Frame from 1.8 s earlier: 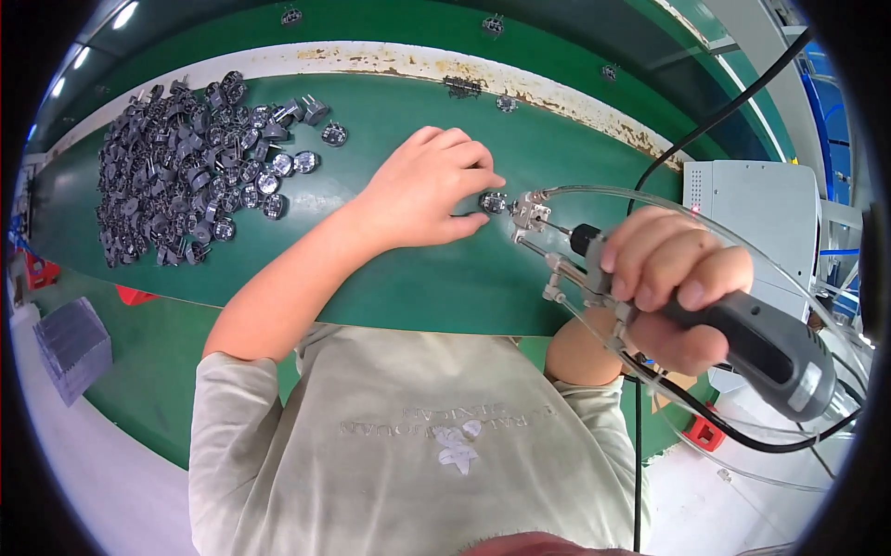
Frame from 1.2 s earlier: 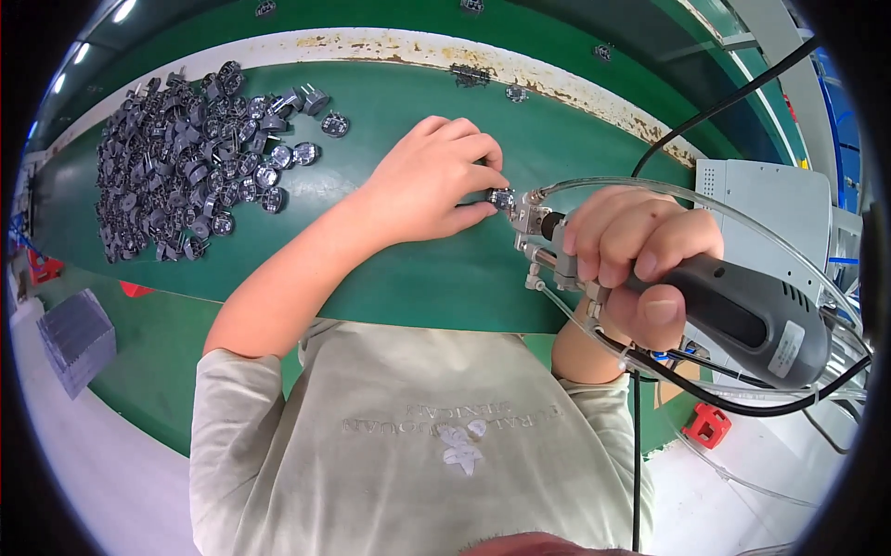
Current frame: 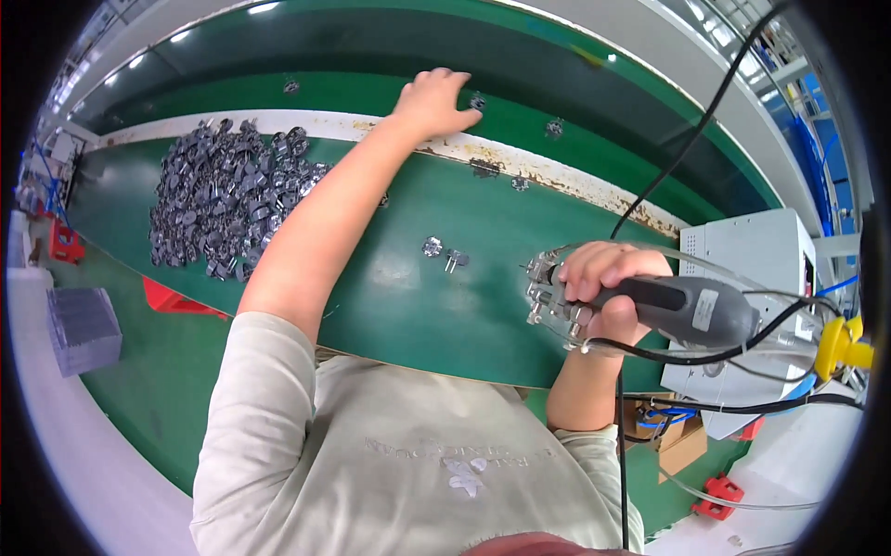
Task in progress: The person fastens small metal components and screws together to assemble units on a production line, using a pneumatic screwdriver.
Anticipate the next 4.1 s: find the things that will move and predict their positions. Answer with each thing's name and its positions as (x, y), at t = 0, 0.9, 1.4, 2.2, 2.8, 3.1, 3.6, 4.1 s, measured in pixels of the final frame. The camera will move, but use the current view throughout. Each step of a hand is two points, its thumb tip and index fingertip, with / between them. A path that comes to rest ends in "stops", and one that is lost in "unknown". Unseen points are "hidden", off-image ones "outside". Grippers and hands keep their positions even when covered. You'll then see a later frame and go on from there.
grey pneumatic screwdriver: (654, 302) (647, 301) (639, 296) (637, 303) (622, 305) (615, 306) (651, 297) (674, 307)
round dark plug insert: (433, 246) (500, 257) (501, 257) (498, 255) (489, 251) (497, 259) (424, 242) hidden
left hand: (471, 111)/(463, 82) (488, 279)/(499, 257) (489, 275)/(501, 256) (487, 276)/(503, 258) (491, 275)/(501, 260) (486, 278)/(500, 264) (450, 99)/(448, 85) (497, 251)/(515, 232)
right hand: (598, 324)/(615, 277) (599, 298)/(616, 281) (584, 276)/(590, 268) (608, 312)/(607, 287) (576, 315)/(589, 293) (521, 319)/(556, 287) (609, 320)/(614, 273) (661, 319)/(648, 286)

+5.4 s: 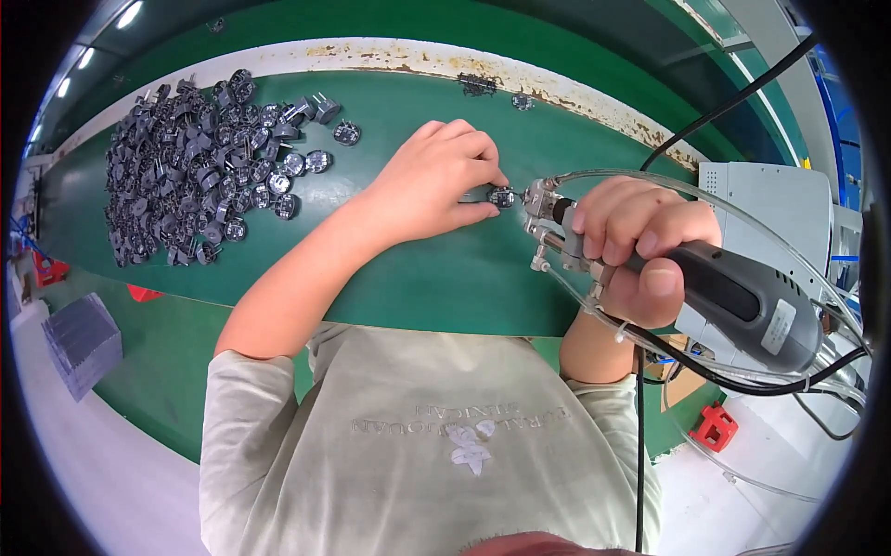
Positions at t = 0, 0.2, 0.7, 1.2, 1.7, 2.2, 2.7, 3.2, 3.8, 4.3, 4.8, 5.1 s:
grey pneumatic screwdriver: (696, 281) (689, 259) (685, 270) (696, 292) (690, 302) (684, 299) (759, 341) (732, 299) (712, 309) (720, 304) (698, 287) (690, 280)
round dark plug insert: (501, 197) (493, 189) (494, 221) (504, 196) (503, 202) (502, 198) (475, 175) (484, 17) (461, 7) stops
left hand: (486, 211)/(495, 186) (480, 208)/(490, 185) (512, 218)/(520, 199) (482, 210)/(497, 190) (484, 212)/(499, 192) (481, 209)/(498, 189) (440, 183)/(451, 163) (478, 31)/(466, 14) (408, 175)/(411, 158) (483, 209)/(492, 175) (481, 215)/(494, 186) (483, 215)/(494, 188)
right hand: (661, 286)/(651, 244) (643, 251)/(634, 223) (697, 289)/(685, 251) (658, 315)/(651, 259) (635, 342)/(650, 267) (569, 291)/(612, 257) (725, 396)/(728, 299) (711, 333)/(696, 253) (602, 314)/(663, 257) (661, 312)/(678, 263) (662, 297)/(657, 248) (653, 287)/(648, 241)

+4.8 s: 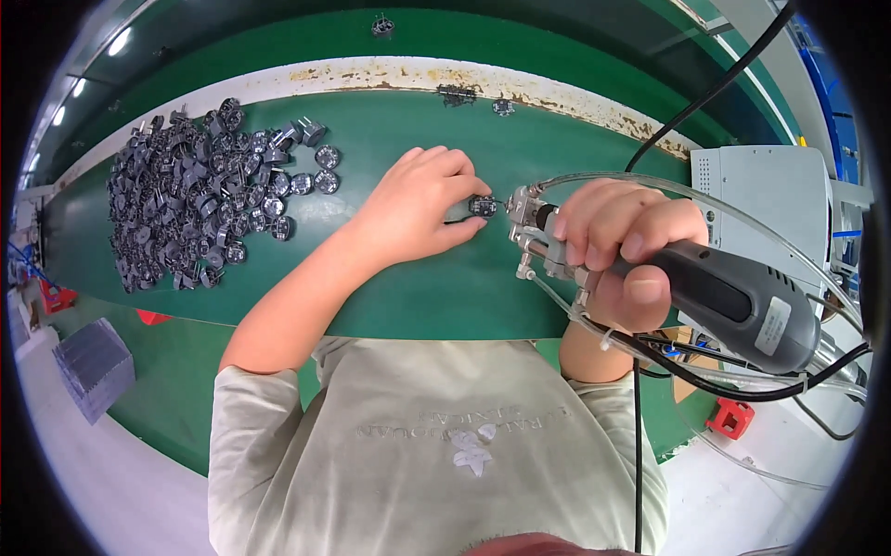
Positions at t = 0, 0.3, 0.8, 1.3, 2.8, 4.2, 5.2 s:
grey pneumatic screwdriver: (678, 281) (669, 274) (661, 267) (697, 320) (671, 264) (695, 288) (687, 292)
round dark plug insert: (483, 206) (484, 206) (486, 206) (483, 204) (453, 34) (368, 11) (368, 11)
round dark plug insert: hidden hidden hidden hidden hidden (476, 159) (477, 205)
left hand: (471, 222)/(482, 193) (474, 223)/(482, 195) (476, 222)/(484, 194) (475, 220)/(484, 191) (461, 52)/(454, 23) (465, 177)/(472, 156) (463, 225)/(469, 195)
right hand: (637, 294)/(635, 244) (628, 284)/(625, 238) (619, 265)/(615, 233) (647, 364)/(658, 279) (659, 300)/(652, 219) (653, 317)/(665, 255) (648, 321)/(645, 264)

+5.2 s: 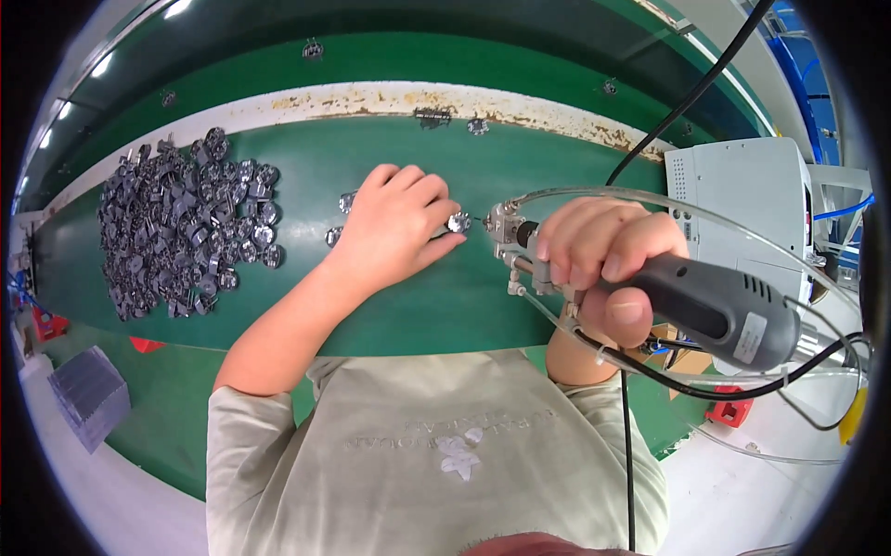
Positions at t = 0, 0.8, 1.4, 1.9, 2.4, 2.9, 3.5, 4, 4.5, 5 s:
grey pneumatic screwdriver: (659, 289) (626, 263) (657, 325) (653, 326) (638, 267) (628, 264) (657, 311) (626, 287) (610, 278) (671, 316)
left hand: (446, 241)/(450, 212) (445, 234)/(450, 211) (458, 242)/(458, 227) (459, 243)/(452, 232) (447, 235)/(453, 206) (447, 233)/(453, 210) (448, 232)/(452, 211) (446, 231)/(452, 212) (445, 229)/(451, 210) (442, 232)/(444, 214)
right hand: (621, 319)/(617, 267) (587, 283)/(586, 240) (658, 412)/(652, 326) (639, 411)/(633, 320) (627, 302)/(610, 248) (608, 299)/(596, 247) (621, 359)/(630, 275) (617, 333)/(594, 266) (527, 326)/(562, 263) (632, 375)/(633, 283)

